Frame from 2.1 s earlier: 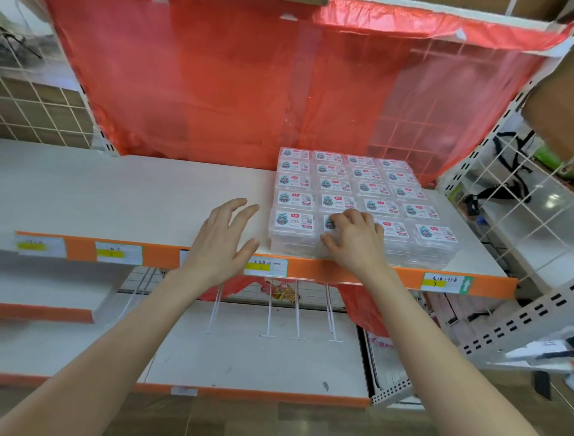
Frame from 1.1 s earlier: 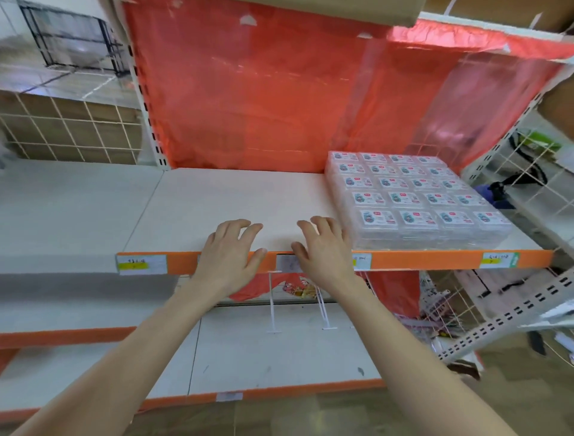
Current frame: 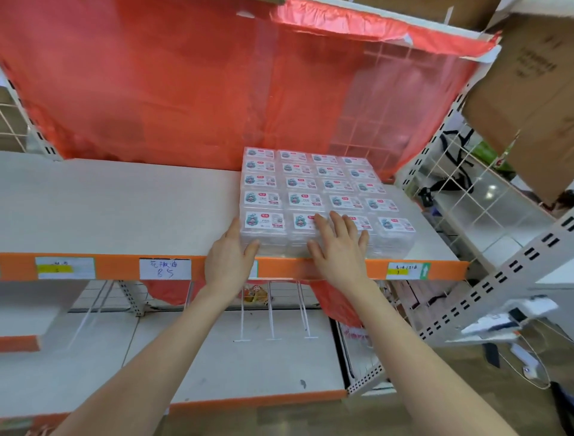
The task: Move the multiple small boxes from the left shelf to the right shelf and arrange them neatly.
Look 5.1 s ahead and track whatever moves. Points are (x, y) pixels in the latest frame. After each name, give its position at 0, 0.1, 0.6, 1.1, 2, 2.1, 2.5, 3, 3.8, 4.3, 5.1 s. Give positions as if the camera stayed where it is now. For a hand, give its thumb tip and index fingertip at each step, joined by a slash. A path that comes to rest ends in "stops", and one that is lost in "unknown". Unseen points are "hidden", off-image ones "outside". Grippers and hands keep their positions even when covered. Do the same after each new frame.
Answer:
left hand: (255, 237)/(245, 216) (255, 236)/(246, 216) (244, 235)/(227, 205) (90, 245)/(76, 219) outside outside outside outside outside outside outside
right hand: (311, 239)/(316, 212) (312, 238)/(317, 213) (282, 230)/(287, 202) (153, 226)/(154, 195) outside outside outside outside outside outside outside

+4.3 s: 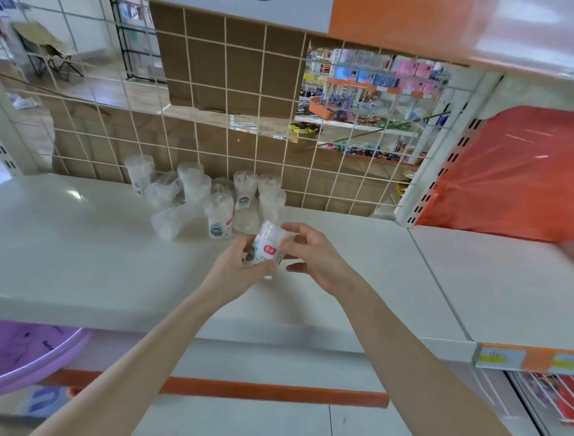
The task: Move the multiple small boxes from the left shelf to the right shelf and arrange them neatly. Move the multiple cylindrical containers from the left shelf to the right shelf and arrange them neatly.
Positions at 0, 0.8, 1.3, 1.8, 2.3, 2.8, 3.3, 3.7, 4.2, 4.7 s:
clear cylindrical container with label: (267, 247) (287, 247) (287, 247) (302, 256) (347, 272) (492, 330) outside outside (564, 269) (527, 247)
clear cylindrical container with label: (220, 216) (222, 210) (221, 221) (241, 254) (274, 269) (452, 340) (554, 347) outside (563, 267) (550, 253)
left hand: (278, 260)/(266, 243) (237, 219)/(221, 194) (230, 232)/(220, 207) (247, 264)/(238, 232) (285, 281)/(269, 243) (466, 360)/(451, 309) (569, 368)/(558, 317) outside (573, 280)/(567, 248) (555, 263)/(560, 239)
right hand: (276, 241)/(277, 227) (289, 249)/(289, 225) (278, 249)/(290, 229) (294, 258)/(303, 232) (346, 273)/(357, 247) (523, 349)/(532, 313) outside outside outside (568, 247)/(564, 230)

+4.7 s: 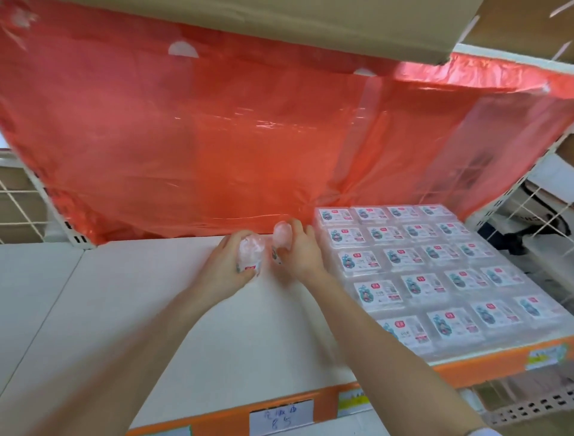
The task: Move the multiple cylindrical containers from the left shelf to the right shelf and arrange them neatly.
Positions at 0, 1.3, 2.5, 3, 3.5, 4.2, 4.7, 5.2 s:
clear cylindrical container with label: (282, 241) (294, 224) stops
clear cylindrical container with label: (250, 254) (256, 245) (266, 229) (268, 225) stops
left hand: (252, 268)/(256, 235) (256, 254)/(260, 219) (263, 256)/(258, 221) (274, 254)/(266, 213) (278, 252)/(272, 211) (254, 255)/(238, 225) (183, 320)/(156, 291) outside
right hand: (281, 242)/(287, 220) (305, 204)/(311, 175) (324, 226)/(326, 221) (324, 226)/(326, 219) (323, 226)/(326, 220) (287, 233)/(286, 210) (207, 296)/(202, 269) outside/(33, 423)

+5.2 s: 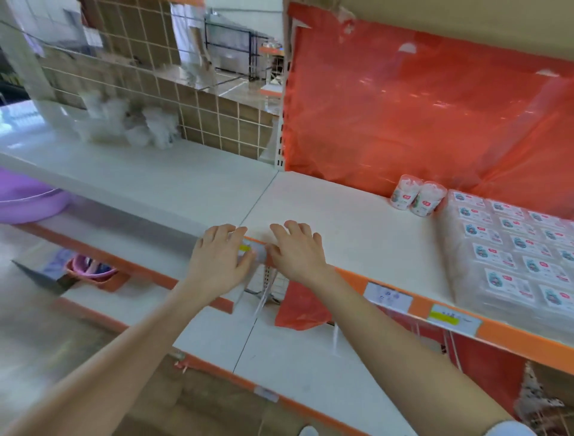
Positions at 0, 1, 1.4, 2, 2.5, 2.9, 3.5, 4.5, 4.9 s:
clear cylindrical container with label: (162, 130) (162, 130) (162, 130) (162, 130) (163, 122) (162, 131) (135, 132) (86, 134) (94, 137)
clear cylindrical container with label: (137, 136) (137, 136) (137, 136) (137, 136) (137, 136) (137, 136) (137, 136) (147, 133) (149, 136)
left hand: (252, 248)/(241, 229) (129, 204)/(121, 190) (133, 180)/(125, 168) (116, 144)/(114, 135) (113, 134)/(116, 124) (120, 134)/(125, 122) (129, 139)/(134, 129) (96, 149)/(81, 114) (102, 151)/(93, 124)
right hand: (270, 243)/(273, 225) (148, 195)/(152, 179) (147, 174)/(151, 162) (146, 134)/(155, 120) (157, 128)/(162, 121) (159, 125)/(171, 118) (137, 115)/(140, 123) (137, 126)/(164, 126) (137, 132)/(166, 128)

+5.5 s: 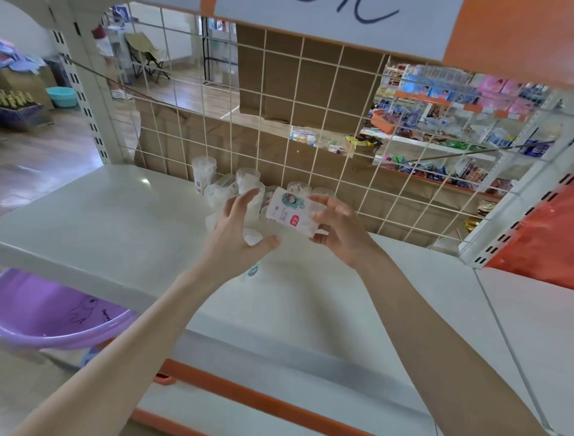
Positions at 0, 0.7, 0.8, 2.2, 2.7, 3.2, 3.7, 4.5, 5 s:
clear cylindrical container with label: (250, 251) (248, 245) (249, 246) (261, 230) (250, 246) (254, 255) (442, 367) outside outside
clear cylindrical container with label: (295, 212) (307, 230) (313, 240) (299, 242) (312, 253) (325, 261) (532, 377) outside outside
left hand: (279, 237)/(258, 188) (268, 251)/(248, 213) (268, 255)/(245, 218) (277, 230)/(257, 206) (265, 256)/(241, 233) (270, 263)/(243, 236) (448, 375)/(411, 322) outside outside
right hand: (303, 216)/(305, 199) (302, 230)/(313, 200) (306, 246)/(313, 214) (275, 242)/(286, 211) (300, 259)/(312, 227) (315, 265)/(329, 236) (520, 385)/(536, 343) outside outside

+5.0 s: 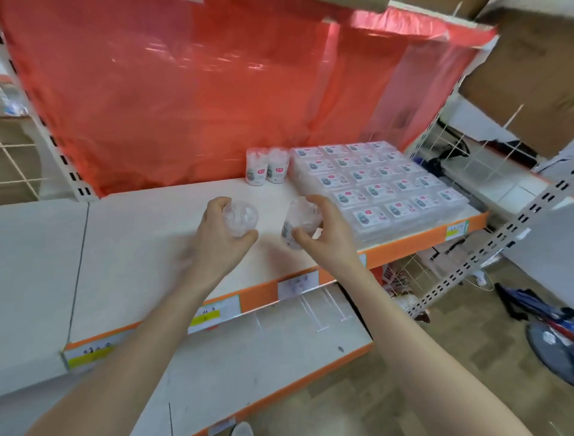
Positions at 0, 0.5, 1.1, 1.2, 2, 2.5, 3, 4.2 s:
clear cylindrical container with label: (239, 218) (248, 202) (247, 201) (248, 199) (250, 201) (249, 200) (249, 201) (263, 182)
clear cylindrical container with label: (300, 223) (291, 191) (281, 183) (282, 182) (282, 184) (282, 181) stops
left hand: (251, 230)/(228, 198) (254, 208)/(249, 186) (252, 207)/(246, 181) (251, 206)/(247, 179) (249, 221)/(248, 191) (247, 221)/(248, 190) (247, 223)/(248, 191) (264, 187)/(255, 163)
right hand: (295, 230)/(304, 197) (288, 195)/(288, 165) (284, 189)/(278, 163) (284, 186)/(280, 163) (286, 182)/(283, 164) (289, 180)/(283, 162) (288, 180)/(281, 159) (306, 161)/(303, 160)

